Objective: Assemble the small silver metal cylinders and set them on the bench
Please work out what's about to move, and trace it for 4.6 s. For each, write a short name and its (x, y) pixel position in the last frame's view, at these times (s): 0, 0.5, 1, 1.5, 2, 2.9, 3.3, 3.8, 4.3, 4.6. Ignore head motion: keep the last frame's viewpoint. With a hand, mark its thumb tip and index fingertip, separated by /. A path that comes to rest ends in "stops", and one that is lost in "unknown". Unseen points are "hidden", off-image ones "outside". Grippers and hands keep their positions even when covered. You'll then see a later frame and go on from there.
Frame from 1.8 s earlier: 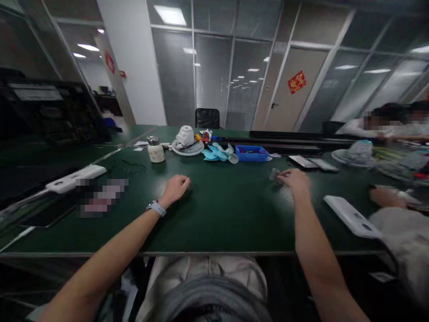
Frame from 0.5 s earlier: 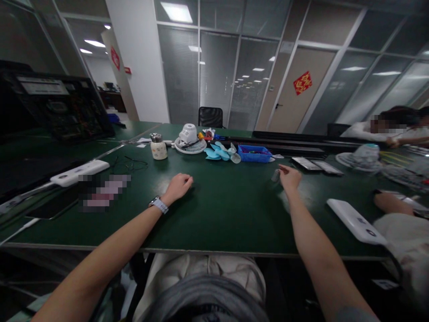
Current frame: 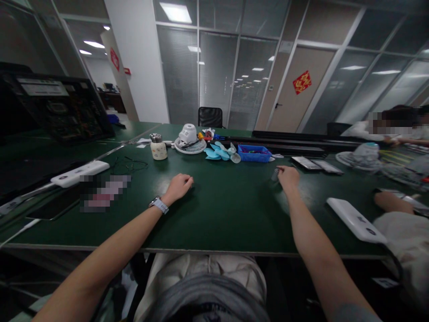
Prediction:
small silver metal cylinder: hidden hidden hidden hidden (288, 178) (212, 185) (208, 185) (213, 186) stops
tiny dark metal insert: hidden hidden hidden hidden hidden hidden (202, 173) (198, 186) stops
left hand: (193, 178)/(192, 186) (193, 179)/(192, 186) (193, 178)/(192, 186) (193, 178)/(192, 186) (193, 178)/(192, 187) (209, 185)/(211, 178) (203, 176)/(201, 169) (198, 187)/(199, 177) (132, 165)/(106, 165) (121, 173)/(88, 182)
right hand: (281, 170)/(278, 167) (280, 169)/(277, 167) (281, 169)/(277, 165) (279, 169)/(275, 166) (281, 180)/(293, 175) (205, 193)/(208, 179) (204, 193)/(207, 182) (208, 192)/(210, 183) stops

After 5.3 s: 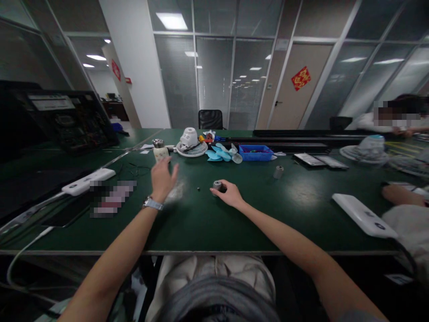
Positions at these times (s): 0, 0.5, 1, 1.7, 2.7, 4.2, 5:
small silver metal cylinder: (218, 185) (287, 179) stops
small silver metal cylinder: (278, 172) (278, 172) (278, 172) (278, 172) (278, 172) (277, 172) (210, 187)
tiny dark metal insert: (198, 189) (198, 189) (198, 189) (236, 186) (292, 175) hidden hidden
left hand: (177, 167)/(171, 159) (201, 179)/(198, 172) (185, 177)/(188, 176) (160, 173)/(148, 168) (170, 171)/(159, 159) (182, 175)/(182, 170) (210, 182)/(207, 175)
right hand: (213, 189)/(215, 184) (280, 178)/(285, 177) (218, 189)/(218, 183) (237, 186)/(237, 186) (295, 175)/(296, 174) (273, 172)/(279, 170) (204, 195)/(206, 181)

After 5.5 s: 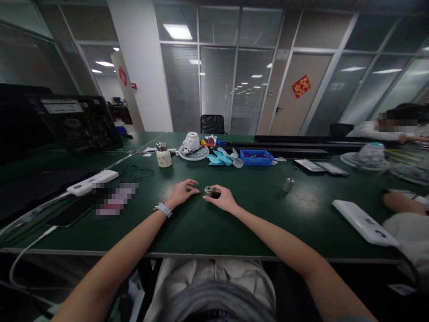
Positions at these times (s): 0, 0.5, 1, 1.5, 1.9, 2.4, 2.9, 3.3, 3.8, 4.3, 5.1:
small silver metal cylinder: (209, 191) (274, 172) (282, 181) (276, 179) (277, 177) stops
tiny dark metal insert: (200, 192) hidden hidden hidden hidden (197, 193) (194, 192) (259, 165) hidden hidden hidden
left hand: (200, 192)/(198, 185) (197, 183)/(197, 183) (199, 184)/(198, 184) (198, 184)/(198, 183) (199, 184)/(199, 184) (194, 180)/(195, 180) (189, 178)/(190, 176) (192, 179)/(192, 177) (194, 181)/(194, 178) stops
right hand: (204, 199)/(207, 190) (267, 168)/(270, 171) (279, 171)/(285, 171) (279, 187)/(275, 179) (276, 180)/(280, 179) (272, 162)/(273, 159) (196, 193)/(192, 192) (259, 168)/(257, 165) (283, 169)/(282, 166) (283, 170)/(282, 169) (282, 170)/(282, 170)

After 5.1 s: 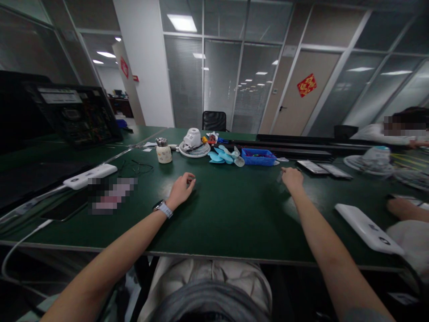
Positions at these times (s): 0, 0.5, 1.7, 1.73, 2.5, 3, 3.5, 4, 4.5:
small silver metal cylinder: hidden (290, 178) (210, 189) (209, 188) (223, 187) (295, 186) (291, 187) stops
tiny dark metal insert: hidden hidden (206, 178) (203, 178) hidden hidden (194, 191) (206, 190) (296, 181)
left hand: (195, 181)/(195, 178) (196, 181)/(195, 178) (204, 179)/(199, 170) (202, 178)/(197, 169) (192, 178)/(193, 177) (192, 180)/(193, 187) (186, 177)/(188, 183) (189, 177)/(188, 186) (192, 178)/(190, 187)
right hand: (284, 171)/(284, 171) (282, 181)/(290, 172) (204, 196)/(209, 183) (204, 196)/(209, 183) (219, 194)/(225, 187) (285, 187)/(296, 188) (209, 192)/(211, 187) (208, 189)/(208, 189) (298, 181)/(299, 181)

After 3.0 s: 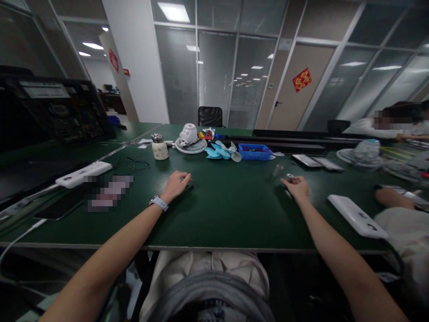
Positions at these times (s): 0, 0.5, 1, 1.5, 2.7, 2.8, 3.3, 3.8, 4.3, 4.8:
small silver metal cylinder: (278, 171) (278, 171) (278, 171) (278, 171) (278, 170) (277, 170) (216, 181) (212, 184) stops
tiny dark metal insert: hidden (192, 186) (204, 185) (291, 174) hidden hidden hidden hidden (200, 172) (196, 182)
left hand: (190, 175)/(191, 182) (183, 173)/(186, 178) (187, 172)/(186, 181) (190, 173)/(188, 182) (191, 175)/(189, 184) (191, 175)/(190, 184) (206, 181)/(203, 167) (209, 181)/(206, 167) (199, 173)/(193, 166) (195, 181)/(191, 167)
right hand: (281, 180)/(292, 181) (207, 187)/(209, 181) (206, 184)/(206, 184) (293, 174)/(295, 174) (275, 167)/(280, 169) (275, 168)/(280, 169) (217, 181)/(217, 176) (205, 192)/(207, 182) (205, 190)/(213, 187) (206, 190)/(212, 186)

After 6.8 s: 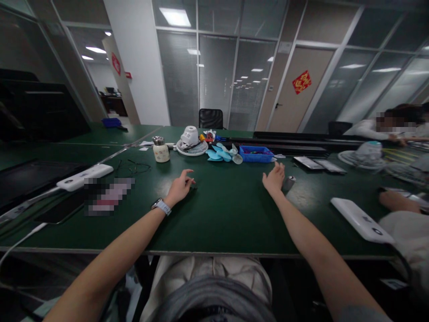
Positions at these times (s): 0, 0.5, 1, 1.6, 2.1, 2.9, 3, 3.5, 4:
small silver metal cylinder: (289, 183) (289, 183) (289, 183) (289, 183) hidden hidden hidden (211, 184) (207, 188)
tiny dark metal insert: (196, 187) (196, 187) (196, 187) (235, 170) hidden hidden hidden hidden hidden
left hand: (192, 180)/(193, 172) (183, 176)/(187, 173) (184, 177)/(188, 174) (185, 177)/(189, 174) (186, 178)/(190, 175) (186, 179)/(190, 175) (186, 179)/(190, 175) (204, 182)/(203, 174) (204, 184)/(202, 169)
right hand: (263, 172)/(272, 163) (193, 187)/(194, 186) (207, 183)/(207, 177) (239, 173)/(236, 169) (280, 169)/(280, 164) (283, 181)/(286, 176) (284, 181)/(287, 177) (203, 191)/(203, 175) (198, 195)/(201, 184)

